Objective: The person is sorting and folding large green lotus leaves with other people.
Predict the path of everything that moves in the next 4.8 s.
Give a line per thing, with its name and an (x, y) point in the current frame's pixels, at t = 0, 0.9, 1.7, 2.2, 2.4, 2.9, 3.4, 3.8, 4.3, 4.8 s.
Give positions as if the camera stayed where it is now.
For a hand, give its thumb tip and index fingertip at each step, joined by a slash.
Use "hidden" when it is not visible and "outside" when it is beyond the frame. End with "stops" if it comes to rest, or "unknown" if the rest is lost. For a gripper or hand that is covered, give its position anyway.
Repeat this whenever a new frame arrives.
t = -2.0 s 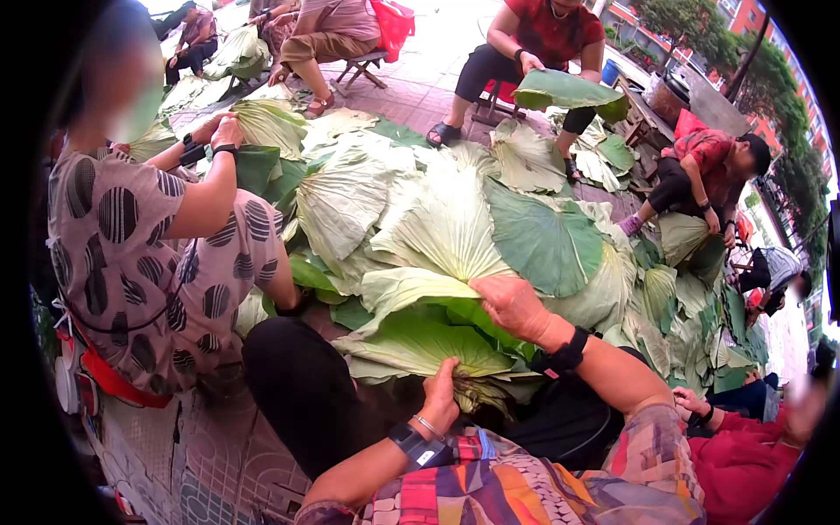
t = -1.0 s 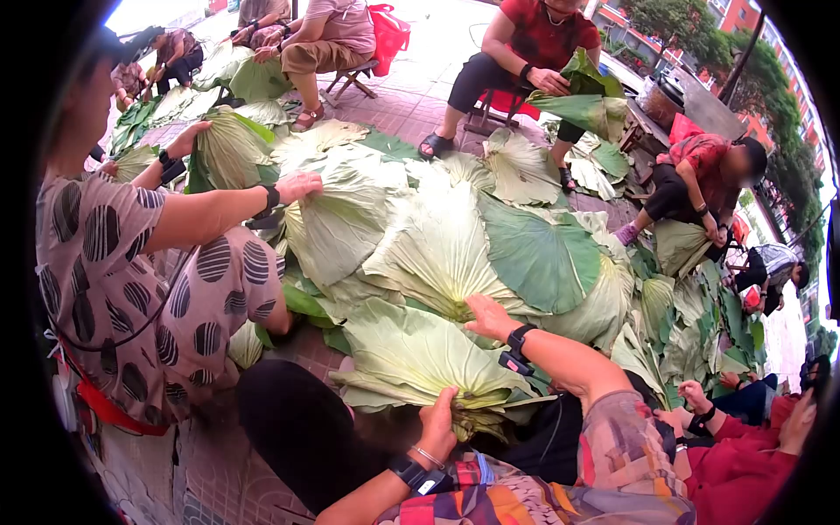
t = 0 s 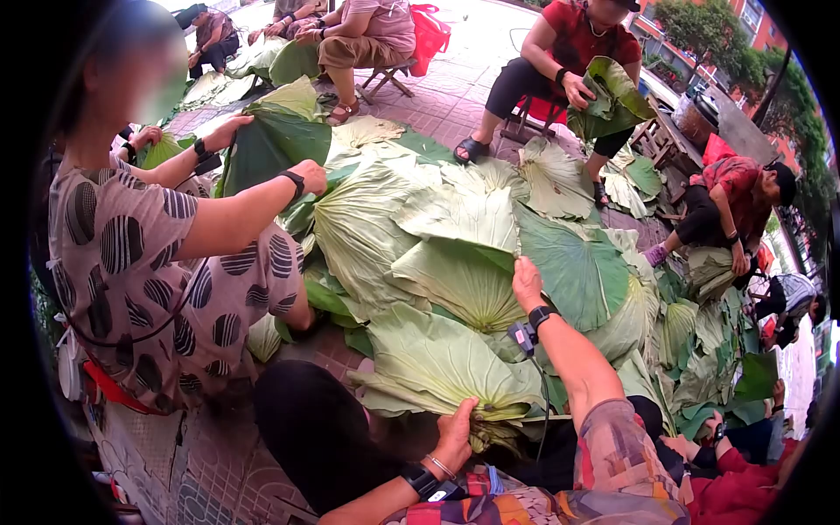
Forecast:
pale veined lotus leaf: (462, 280) (452, 368) (449, 375) (443, 371) (436, 367) (443, 374) (444, 383) hidden hidden hidden
pale veined lotus leaf: (457, 215) (457, 215) (457, 215) (457, 215) (457, 215) (479, 272) (474, 212) (433, 367) (436, 371) (424, 361)
right hand: (516, 258)/(517, 257) (480, 398)/(475, 392) (483, 364)/(484, 342) (483, 341)/(486, 320) (486, 328)/(482, 300) (537, 231)/(534, 237) (502, 317)/(502, 302) (471, 396)/(466, 390) (481, 371)/(478, 365) (493, 327)/(488, 296)

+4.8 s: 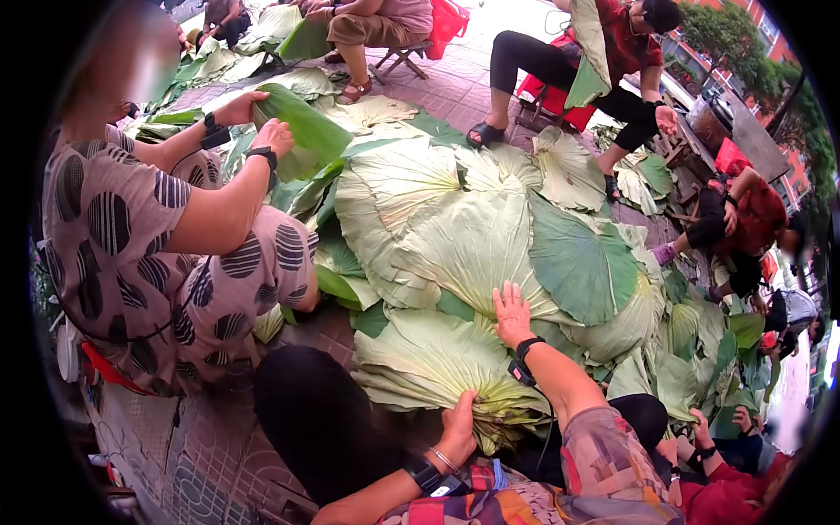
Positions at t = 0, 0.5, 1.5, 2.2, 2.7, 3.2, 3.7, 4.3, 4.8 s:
stack of folded lotus leaves: (451, 375) (462, 379) (459, 390) (460, 387) (458, 382) (460, 383) (469, 385) (463, 395) (462, 389)
pale veined lotus leaf: (472, 256) (479, 231) (456, 379) (447, 372) (448, 354) (458, 361) (472, 373) hidden hidden
cream folded lotus leaf: hidden (512, 297) (512, 297) (512, 297) (512, 297) (519, 253) (676, 337) (480, 386) (465, 363)
right hand: (505, 317)/(503, 286) (525, 272)/(527, 265) (497, 393)/(485, 384) (489, 408)/(480, 398) (501, 318)/(505, 282) (550, 255)/(551, 250) (555, 291)/(544, 263) (488, 408)/(475, 391) (496, 333)/(491, 325)

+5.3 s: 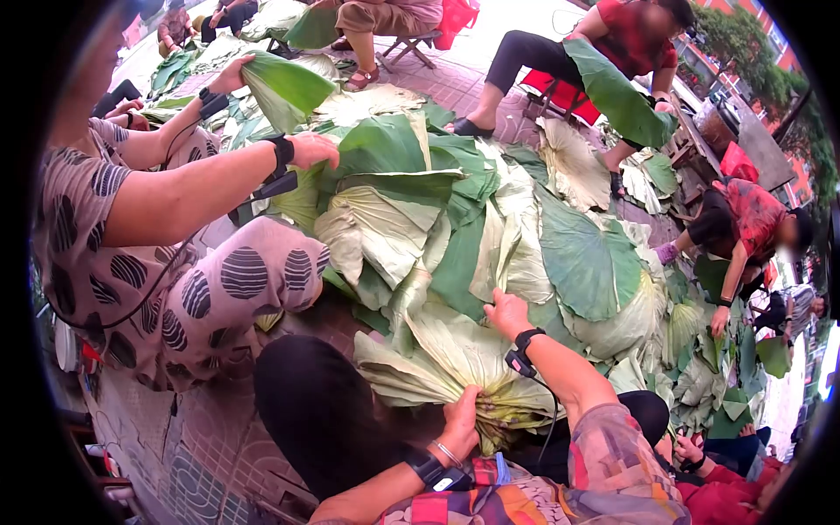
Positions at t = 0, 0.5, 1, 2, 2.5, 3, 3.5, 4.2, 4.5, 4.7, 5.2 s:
stack of folded lotus leaves: (459, 381) (471, 382) (473, 382) (468, 387) (468, 385) (460, 392) (458, 397) (467, 394) (471, 388) (480, 384) (474, 377)
crumpled pale lotus leaf: (518, 249) (568, 239) (570, 164) (496, 270) (632, 134) (459, 356) (464, 370) (469, 369) (475, 362) (489, 362) (488, 348)
left hand: (478, 384)/(480, 387) (481, 383)/(483, 388) (479, 384)/(481, 387) (481, 388)/(484, 393) (481, 385)/(486, 389) (478, 383)/(482, 383) (464, 373)/(489, 371) (471, 383)/(474, 386) (477, 384)/(478, 387) (481, 383)/(482, 386) (475, 379)/(479, 380)
right hand: (487, 309)/(497, 302) (616, 225)/(619, 207) (636, 198)/(637, 189) (547, 286)/(546, 284) (626, 224)/(626, 203) (483, 370)/(481, 365) (475, 384)/(471, 382) (512, 388)/(503, 374) (510, 379)/(511, 377) (530, 336)/(532, 324) (514, 305)/(534, 289)

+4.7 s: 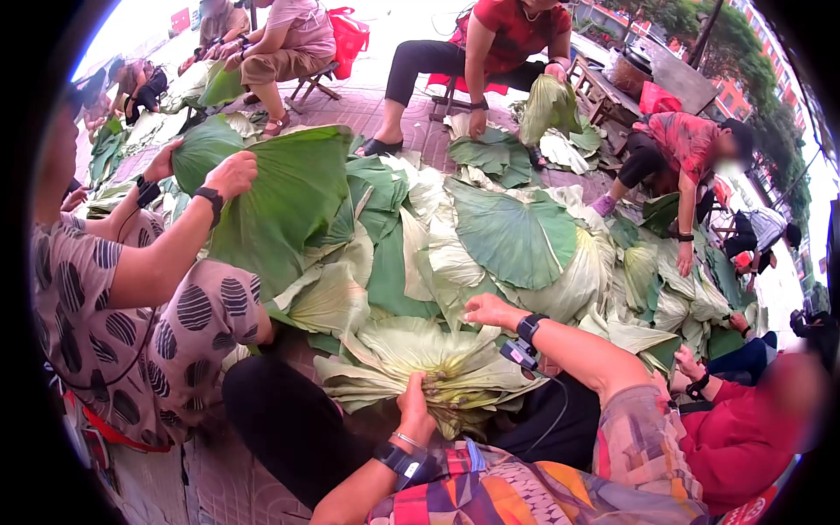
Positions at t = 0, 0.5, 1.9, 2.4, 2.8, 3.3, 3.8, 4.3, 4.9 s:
large blue-green lotus leaf with cream underside: (513, 236) (513, 236) (441, 276) (438, 275) (393, 161) (396, 332) (399, 334) (406, 324) (405, 325)
right hand: (464, 317)/(466, 306) (447, 294)/(462, 273) (477, 265)/(492, 260) (479, 231)/(480, 236) (455, 199)/(450, 186) (435, 355)/(422, 350) (439, 364)/(428, 364) (489, 279)/(497, 268) (488, 268)/(495, 265)

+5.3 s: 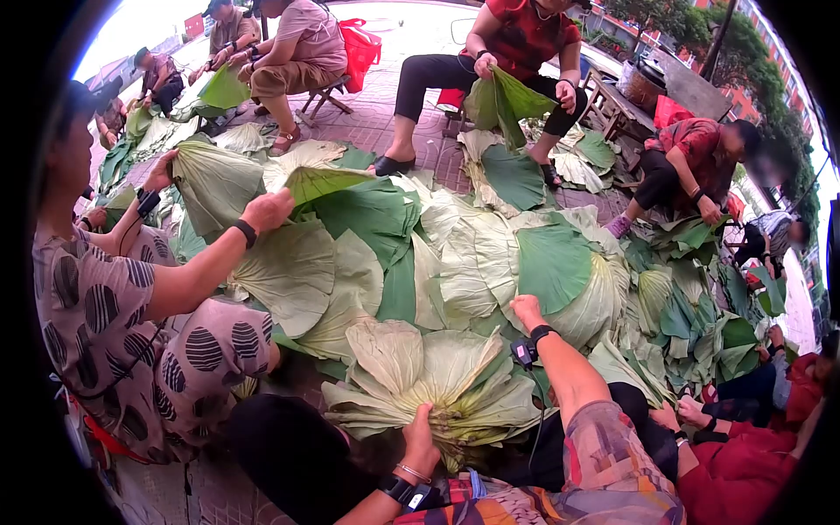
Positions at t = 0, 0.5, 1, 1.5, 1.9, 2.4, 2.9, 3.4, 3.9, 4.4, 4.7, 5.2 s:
large blue-green lotus leaf with cream underside: (416, 361) (396, 363) (393, 362) (402, 365) hidden hidden hidden hidden hidden hidden hidden hidden
green folded lotus leaf with pale underside: (554, 268) (479, 310) (474, 318) (438, 182) (388, 382) (395, 387) (395, 372) (386, 357) (392, 370) (390, 390) (375, 392) (365, 376)
bright green lotus leaf with pale underside: hidden hidden hidden hidden (462, 267) (462, 267) (462, 267) (462, 267) (516, 201) (421, 268) (418, 280) (418, 280)
two-tone folded lotus leaf: hidden hidden hidden hidden (496, 267) (496, 267) (496, 267) (496, 267) (544, 221) (511, 183) (508, 263) (499, 278)
right hand: (506, 301)/(512, 304) (453, 302)/(453, 293) (472, 289)/(467, 283) (487, 188)/(492, 178) (430, 400)/(430, 396) (435, 415)/(431, 407) (450, 323)/(463, 300) (468, 290)/(488, 270) (550, 222)/(550, 219) (555, 174)/(552, 171) (534, 286)/(552, 280) (401, 317)/(385, 301)

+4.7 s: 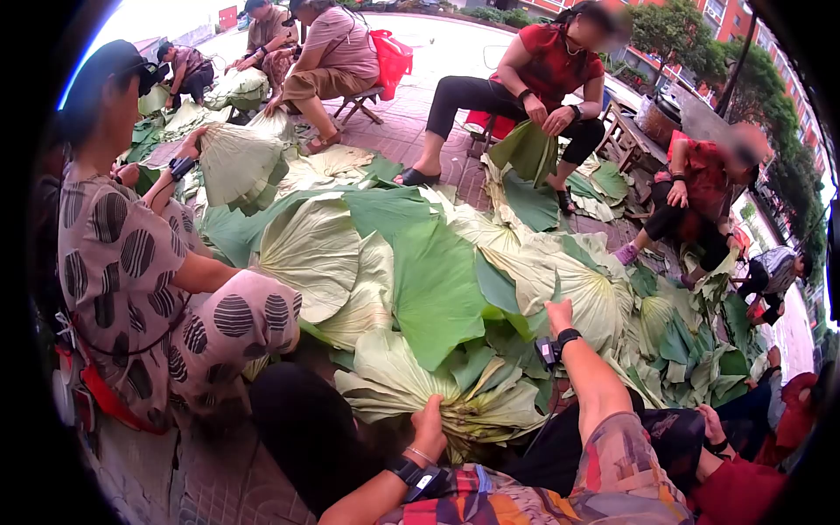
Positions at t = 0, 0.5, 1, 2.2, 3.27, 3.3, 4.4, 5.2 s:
stack of folded lotus leaves: (440, 398) (431, 394) (419, 392) (435, 394) (432, 393) (432, 392) (437, 384) (442, 384)
bright green lotus leaf with pale underside: (440, 289) (440, 289) (440, 289) (481, 214) (419, 363) (419, 361) (430, 361) (434, 360)
two-tone folded lotus leaf: (521, 276) (512, 288) (512, 288) (512, 288) (512, 288) (512, 288) (512, 288) (510, 302)
right hand: (544, 297)/(561, 294) (420, 314)/(407, 297) (407, 311)/(397, 304) (509, 205)/(508, 197) (467, 385)/(462, 379) (468, 385)/(462, 379) (498, 288)/(505, 278) (518, 291)/(523, 282)

